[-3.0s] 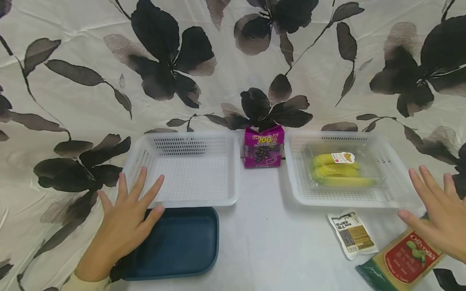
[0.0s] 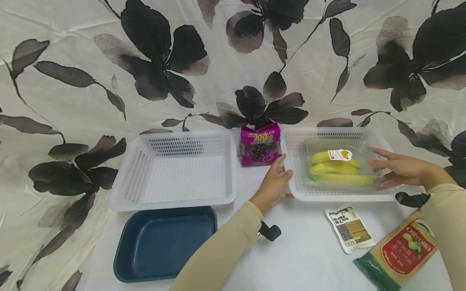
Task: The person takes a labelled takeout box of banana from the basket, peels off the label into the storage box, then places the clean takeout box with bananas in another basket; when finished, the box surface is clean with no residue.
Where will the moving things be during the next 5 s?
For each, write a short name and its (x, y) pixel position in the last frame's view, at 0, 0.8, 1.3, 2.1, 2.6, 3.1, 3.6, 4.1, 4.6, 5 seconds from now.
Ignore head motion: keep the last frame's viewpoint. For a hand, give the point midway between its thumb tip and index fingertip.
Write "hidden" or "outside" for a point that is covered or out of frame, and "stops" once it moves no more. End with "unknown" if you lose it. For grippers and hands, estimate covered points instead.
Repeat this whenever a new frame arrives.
clear plastic box of bananas: (339, 165) (345, 158) (339, 183) (324, 235) (317, 249) (311, 249) (307, 245) (302, 241) stops
white banana label sticker: (340, 154) (346, 145) (342, 170) (323, 218) (315, 237) (310, 239) (305, 234) (301, 231) stops
left hand: (282, 160) (282, 161) (282, 165) (284, 162) (285, 162) (286, 163) (285, 162) (285, 162) (279, 164) (263, 196)
right hand: (361, 155) (370, 144) (370, 165) (351, 208) (342, 222) (336, 224) (330, 224) (324, 223) (329, 219) (304, 218)

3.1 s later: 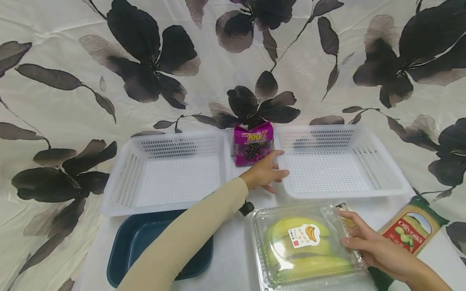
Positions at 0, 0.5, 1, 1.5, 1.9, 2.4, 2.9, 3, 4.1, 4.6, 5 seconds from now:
clear plastic box of bananas: (306, 247) (301, 242) (296, 238) stops
white banana label sticker: (304, 236) (299, 232) stops
left hand: (279, 161) (279, 161) (279, 161) (272, 163) (257, 196) (252, 214) stops
right hand: (330, 220) (324, 221) (318, 220) (322, 216) (298, 216) (279, 223) (277, 225) (277, 225) (278, 225) stops

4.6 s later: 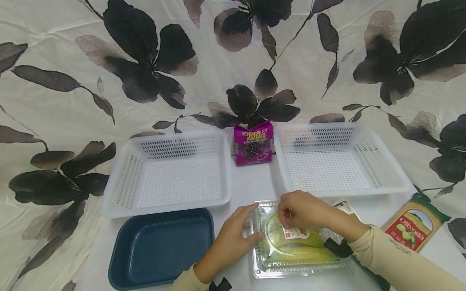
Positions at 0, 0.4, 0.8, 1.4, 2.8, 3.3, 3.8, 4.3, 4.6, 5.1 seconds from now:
white banana label sticker: (297, 231) (297, 231) (298, 231) (300, 229) (305, 227) (290, 232) (259, 216) (232, 215) (209, 216) (182, 224)
left hand: (254, 217) (255, 216) (255, 216) (255, 216) (254, 216) (253, 214) (223, 206) (168, 201) (132, 205) (107, 220)
right hand: (280, 222) (282, 223) (281, 225) (287, 229) (294, 218) (274, 230) (245, 216) (212, 205) (196, 207) (177, 222)

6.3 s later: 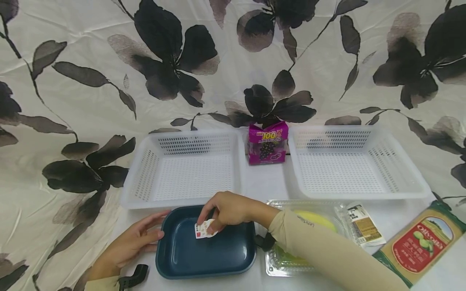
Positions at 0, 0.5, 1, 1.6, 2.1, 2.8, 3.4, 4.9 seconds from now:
white banana label sticker: (207, 230) (204, 239) (205, 246) (207, 243) stops
left hand: (162, 220) (164, 220) (163, 220) (163, 220) (163, 220) (164, 220) (163, 220) (205, 204)
right hand: (199, 229) (197, 236) (197, 243) (200, 241) (200, 242) (196, 242) (193, 246) (316, 202)

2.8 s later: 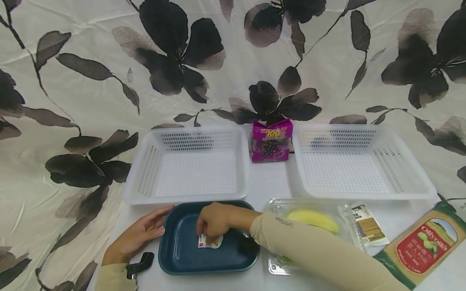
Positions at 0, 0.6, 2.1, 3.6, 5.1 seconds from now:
clear plastic box of bananas: (314, 236) (314, 236) (314, 236) (316, 236) (257, 191)
left hand: (166, 216) (165, 217) (209, 201) (274, 208) (203, 168)
right hand: (198, 239) (195, 243) (321, 201) (342, 212) (289, 165)

